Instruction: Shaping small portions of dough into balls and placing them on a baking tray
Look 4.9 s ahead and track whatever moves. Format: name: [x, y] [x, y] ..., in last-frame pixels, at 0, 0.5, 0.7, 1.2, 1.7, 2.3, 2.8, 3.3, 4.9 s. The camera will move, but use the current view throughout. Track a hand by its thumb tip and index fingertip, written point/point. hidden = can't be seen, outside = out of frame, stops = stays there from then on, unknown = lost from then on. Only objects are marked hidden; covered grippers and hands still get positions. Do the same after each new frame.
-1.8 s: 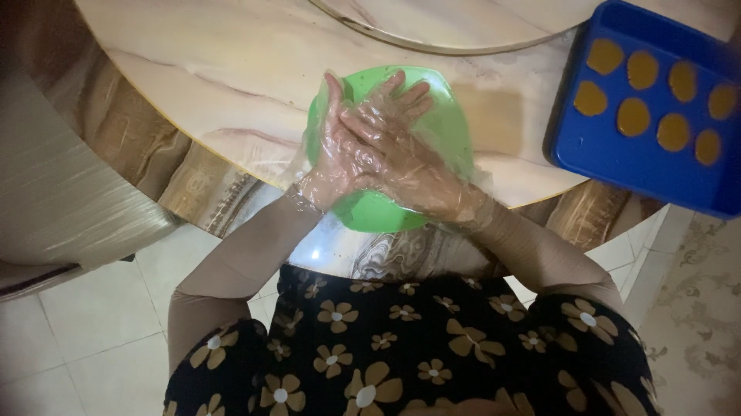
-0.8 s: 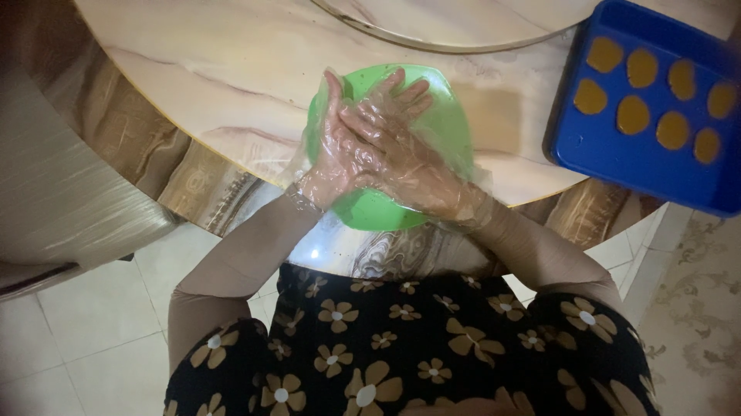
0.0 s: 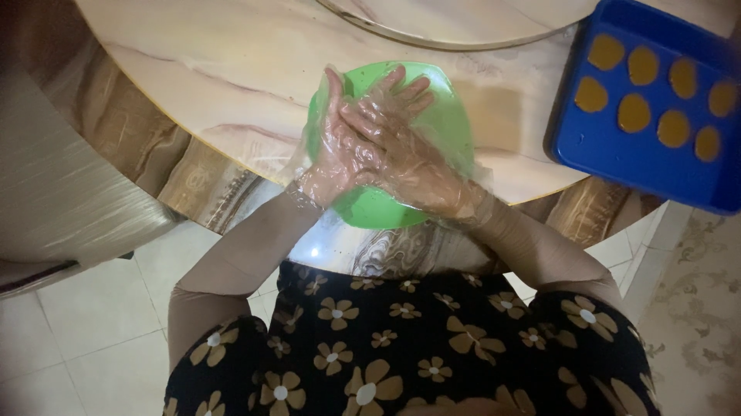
left hand: [328, 68]/[402, 70] [326, 70]/[400, 69] [327, 69]/[402, 68] [327, 69]/[403, 67] [328, 68]/[403, 68] [326, 73]/[404, 67] [325, 71]/[405, 64] [316, 65]/[401, 52] [323, 66]/[397, 58]
right hand: [345, 172]/[335, 121] [345, 173]/[336, 124] [345, 174]/[337, 124] [344, 174]/[337, 124] [350, 177]/[338, 128] [352, 177]/[336, 131] [350, 173]/[336, 127] [358, 188]/[338, 111] [433, 101]/[401, 84]

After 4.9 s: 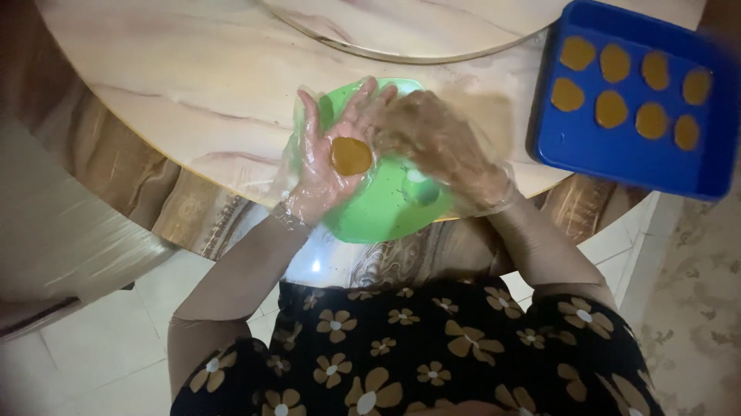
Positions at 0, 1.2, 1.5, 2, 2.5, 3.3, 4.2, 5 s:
flat orange dough disc: [351, 156] [350, 156] [346, 153] [374, 163] [650, 125] [658, 136] [581, 143] [577, 143]
left hand: [303, 93]/[373, 80] [303, 93]/[377, 79] [326, 112]/[331, 74] [300, 101]/[364, 81] [302, 94]/[373, 82] [310, 90]/[383, 78] [309, 92]/[379, 77] [254, 102]/[303, 67]
right hand: [410, 119]/[378, 105] [518, 59]/[528, 22] [350, 156]/[327, 120] [360, 182]/[352, 162] [663, 113]/[670, 103] [685, 131]/[693, 132] [599, 126]/[604, 120] [418, 130]/[416, 120]

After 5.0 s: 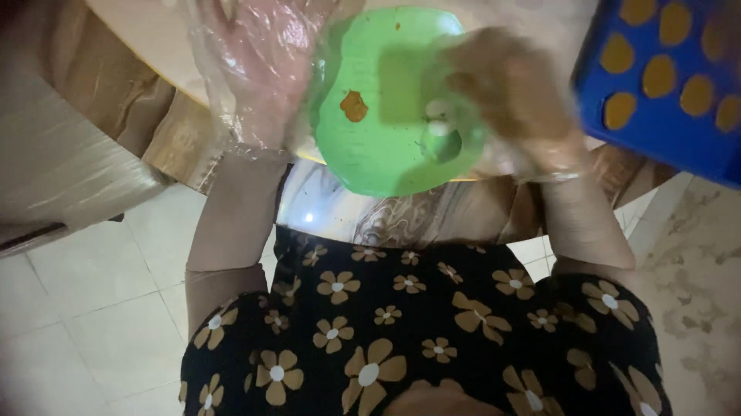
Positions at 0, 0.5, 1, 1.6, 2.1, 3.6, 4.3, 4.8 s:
small orange dough lump: [353, 106] [381, 89] [416, 68] [401, 59] [415, 11] [369, 56] [389, 57] [403, 57]
left hand: [260, 12]/outside outside outside outside unknown
right hand: [453, 69]/[450, 57] [351, 91]/[333, 95] [418, 20]/[405, 74] [404, 44]/[386, 29] [431, 16]/[413, 9] [379, 51]/[353, 41] [411, 17]/[421, 76] [412, 17]/[389, 51]

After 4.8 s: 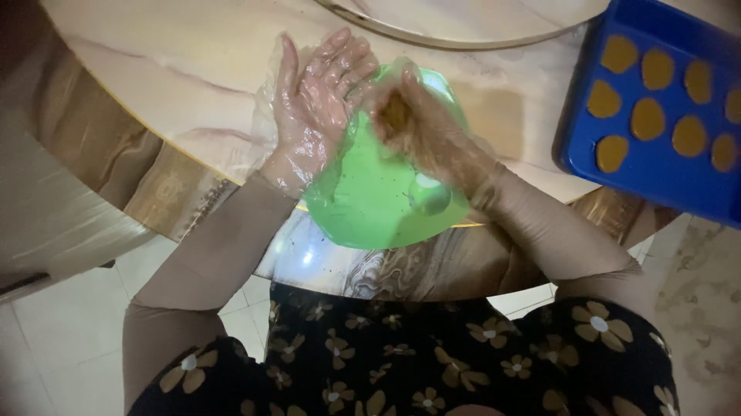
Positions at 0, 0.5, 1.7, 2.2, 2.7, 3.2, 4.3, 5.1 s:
small orange dough lump: [396, 112] [377, 112] hidden [397, 116] [405, 113] [413, 110] [387, 105] [382, 92]
left hand: [282, 40]/[346, 34] [280, 42]/[345, 35] [286, 44]/[346, 38] [282, 43]/[346, 38] [284, 44]/[346, 39] [291, 46]/[348, 41] [289, 42]/[345, 38] [307, 46]/[371, 38]
right hand: [404, 75]/[382, 107] [365, 113]/[351, 117] [408, 68]/[413, 119] [398, 86]/[382, 111] [422, 78]/[409, 121] [422, 71]/[406, 116] [395, 84]/[356, 71] [393, 92]/[370, 72]

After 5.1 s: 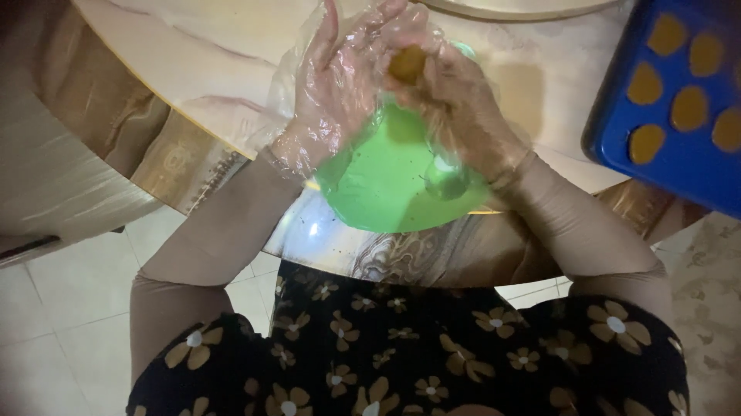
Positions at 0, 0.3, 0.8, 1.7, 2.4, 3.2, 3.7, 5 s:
small orange dough lump: [406, 65] [409, 78] [415, 71] hidden hidden [419, 90] hidden [428, 85]
right hand: [419, 66]/[393, 42] [418, 65]/[386, 65] [422, 61]/[404, 53] [425, 44]/[420, 89] [439, 42]/[439, 105] [426, 52]/[415, 86] [474, 98]/[435, 113] [451, 35]/[405, 87]

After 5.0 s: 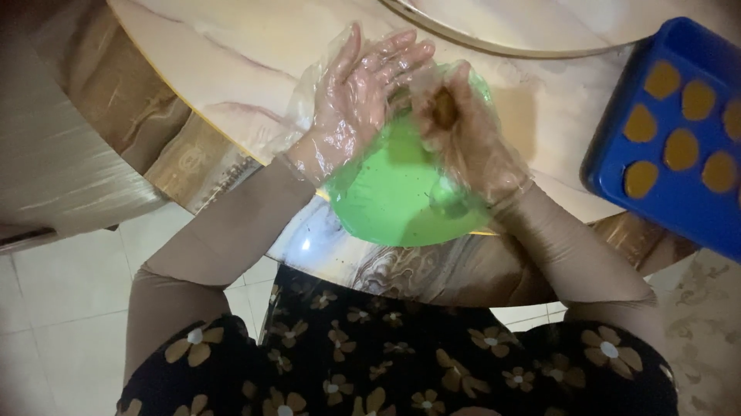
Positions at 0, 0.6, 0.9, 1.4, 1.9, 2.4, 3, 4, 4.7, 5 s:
small orange dough lump: [445, 109] [416, 111] [426, 110] [444, 108] [456, 122] [458, 121] [426, 103] hidden hidden [426, 108]
right hand: [470, 66]/[423, 110] [441, 101]/[395, 83] [448, 96]/[445, 129] [463, 79]/[401, 91] [467, 84]/[447, 121] [483, 70]/[447, 119] [437, 91]/[401, 96] [481, 125]/[453, 122] [475, 75]/[465, 135] [448, 92]/[416, 98]

